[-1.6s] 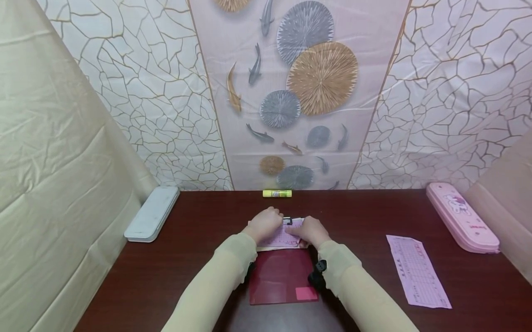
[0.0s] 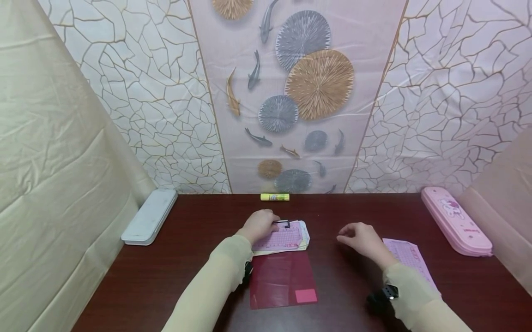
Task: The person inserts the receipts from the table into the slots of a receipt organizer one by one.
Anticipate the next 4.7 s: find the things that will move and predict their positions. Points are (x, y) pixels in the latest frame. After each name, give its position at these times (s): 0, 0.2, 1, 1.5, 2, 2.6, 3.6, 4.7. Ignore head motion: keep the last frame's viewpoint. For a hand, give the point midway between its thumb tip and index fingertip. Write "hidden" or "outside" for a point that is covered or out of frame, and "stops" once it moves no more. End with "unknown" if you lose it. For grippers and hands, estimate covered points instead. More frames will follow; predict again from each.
pink paper receipt: (416, 266) (416, 266) (412, 272) (409, 270) (396, 271) (386, 268) (370, 256) (346, 250)
right hand: (343, 236) (355, 237) (403, 248) (403, 246) (401, 246) (400, 250) (396, 250) (370, 245)

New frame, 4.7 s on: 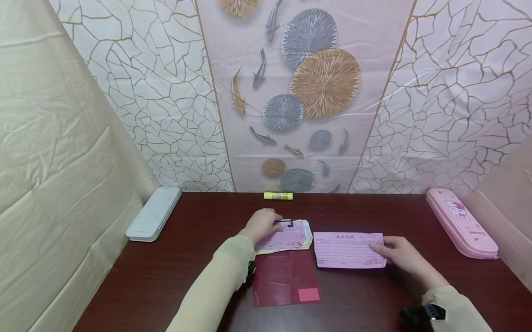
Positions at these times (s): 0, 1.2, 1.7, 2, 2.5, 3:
pink paper receipt: (350, 250) (307, 249) (295, 247) (287, 244) (283, 239) (280, 239)
right hand: (373, 246) (329, 242) (318, 241) (312, 238) (308, 238) (299, 239)

